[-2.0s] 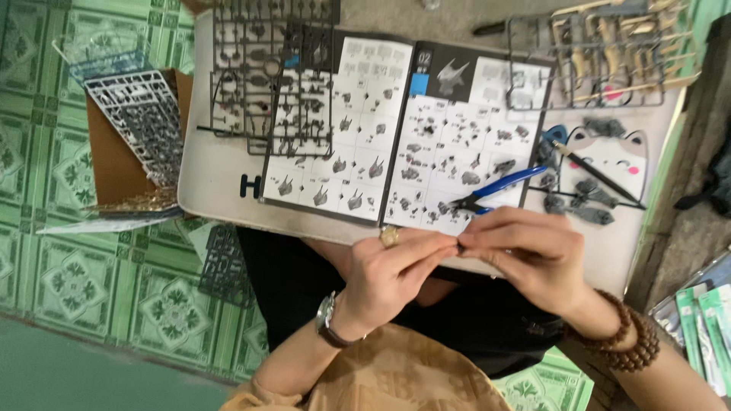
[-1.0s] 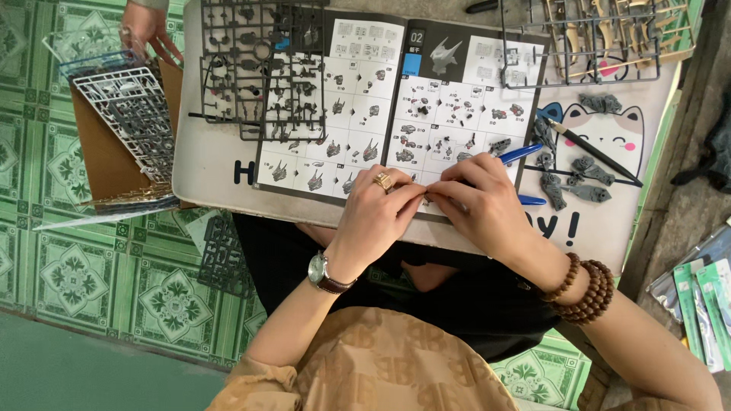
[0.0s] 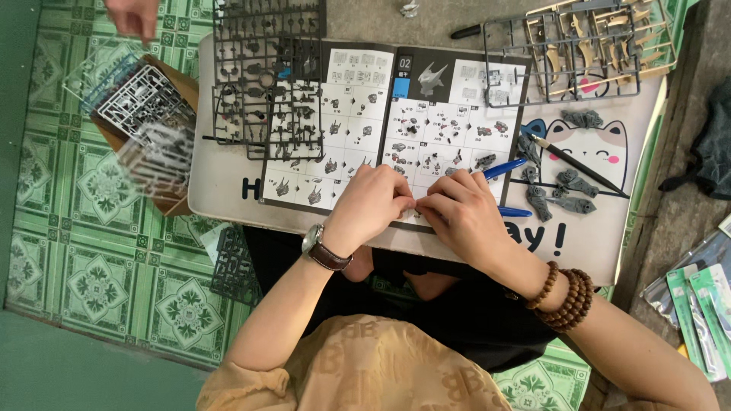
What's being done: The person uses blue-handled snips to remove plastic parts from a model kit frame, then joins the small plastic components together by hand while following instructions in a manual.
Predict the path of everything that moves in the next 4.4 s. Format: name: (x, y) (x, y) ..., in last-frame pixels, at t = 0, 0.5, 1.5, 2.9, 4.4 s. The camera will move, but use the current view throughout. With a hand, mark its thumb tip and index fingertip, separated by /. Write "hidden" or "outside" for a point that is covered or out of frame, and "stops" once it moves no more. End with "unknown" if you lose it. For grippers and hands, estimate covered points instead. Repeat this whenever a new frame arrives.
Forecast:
small dark grey plastic part: (415, 207) (415, 207) (444, 194) (458, 174) (449, 226)
left hand: (410, 198)/(413, 201) (409, 197)/(413, 204) (440, 197)/(443, 192) (454, 178)/(455, 171) (440, 232)/(445, 219)
right hand: (425, 204)/(424, 206) (425, 203)/(423, 205) (452, 195)/(449, 192) (484, 182)/(477, 178) (462, 228)/(453, 214)

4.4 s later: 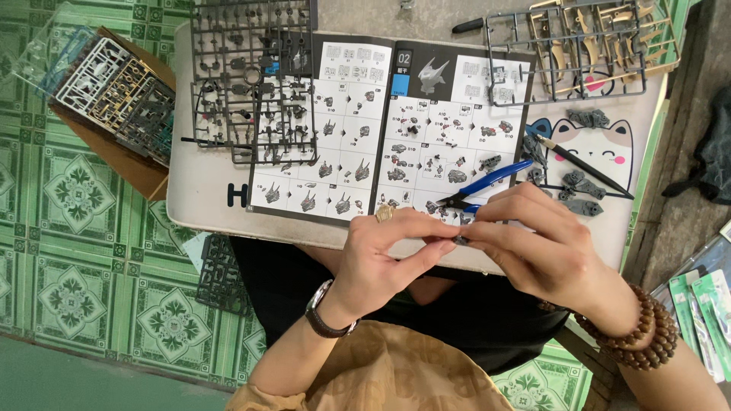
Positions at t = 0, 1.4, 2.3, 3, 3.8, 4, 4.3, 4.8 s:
small dark grey plastic part: (460, 240) (446, 236) (445, 263) (441, 268) (423, 268) (426, 265) (431, 276) (427, 279)
left hand: (451, 246)/(456, 232) (436, 233)/(439, 229) (437, 263)/(440, 255) (427, 266)/(434, 256) (417, 274)/(414, 266) (416, 268)/(420, 260) (426, 272)/(427, 268) (419, 277)/(421, 276)
right hand: (476, 243)/(465, 226) (448, 236)/(443, 234) (452, 255)/(447, 259) (449, 264)/(445, 249) (435, 275)/(425, 262) (436, 268)/(430, 259) (437, 272)/(431, 270) (432, 282)/(432, 262)

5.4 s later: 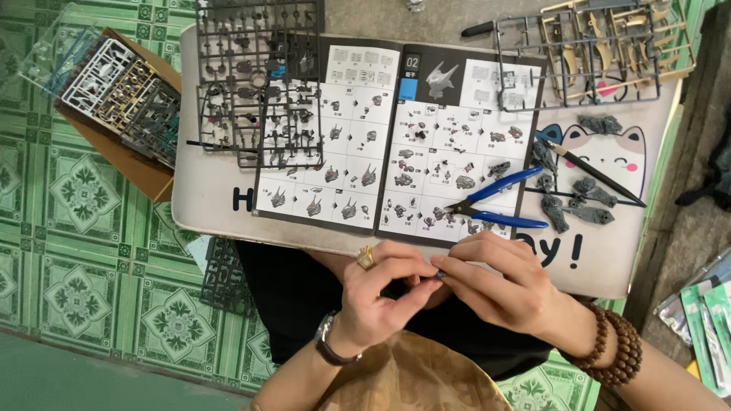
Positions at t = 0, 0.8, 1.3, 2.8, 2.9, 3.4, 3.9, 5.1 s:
blue-handled snips: (490, 204) (490, 204) (490, 204) (617, 143) (620, 142) (489, 222) stops
small dark grey plastic part: (440, 274) (411, 236) (389, 220) (400, 207) (404, 207) (426, 182) (418, 136) (355, 147)
left hand: (436, 278)/(431, 272) (406, 245)/(407, 234) (385, 227)/(386, 218) (394, 213)/(394, 205) (402, 215)/(401, 204) (427, 188)/(421, 178) (420, 144)/(414, 127) (351, 154)/(351, 144)
right hand: (444, 277)/(441, 258) (462, 209)/(465, 197) (488, 182)/(485, 175) (623, 147)/(587, 138) (621, 148)/(584, 134) (481, 244)/(484, 205) (475, 239)/(482, 206) (484, 244)/(478, 201)

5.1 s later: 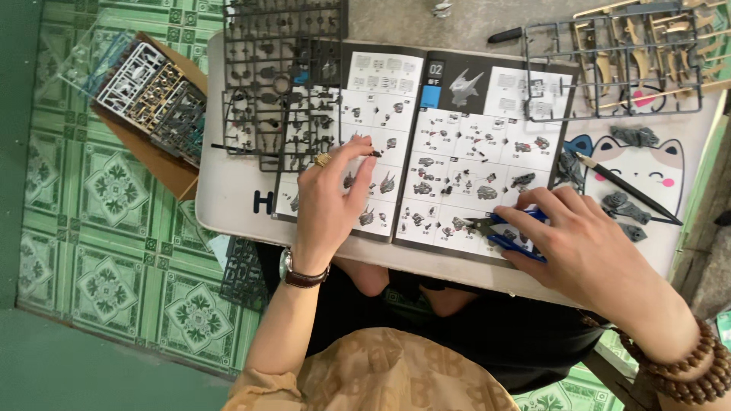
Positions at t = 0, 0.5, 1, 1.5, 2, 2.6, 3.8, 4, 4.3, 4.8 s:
small dark grey plastic part: (376, 154) (396, 181) hidden hidden hidden hidden hidden hidden hidden (415, 200)
left hand: (372, 161)/(371, 151) (394, 190)/(391, 177) (417, 190)/(407, 143) (471, 198)/(462, 138) (468, 221)/(472, 164) (438, 207)/(439, 162) (455, 199)/(449, 177) (466, 191)/(460, 178) (463, 186)/(459, 185) (484, 236)/(488, 231)
right hand: (505, 256)/(501, 211) (506, 255)/(502, 214) (502, 256)/(500, 212) (547, 176)/(552, 138) (530, 219)/(531, 176) (549, 210)/(540, 184) (509, 263)/(516, 226) (511, 262)/(515, 225) (508, 260)/(514, 225) (499, 244)/(504, 229)

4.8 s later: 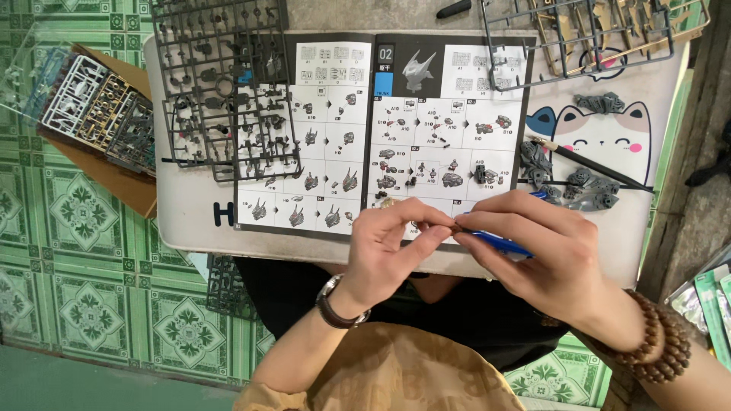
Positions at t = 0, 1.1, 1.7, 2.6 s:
tiny plastic model piece: (455, 228) (435, 258) (416, 273) (363, 234)
left hand: (445, 230)/(449, 224) (427, 262)/(428, 256) (415, 280)/(412, 270) (356, 248)/(360, 237)
right hand: (458, 239)/(462, 223) (470, 262)/(467, 253) (465, 224)/(466, 219) (471, 182)/(474, 182)

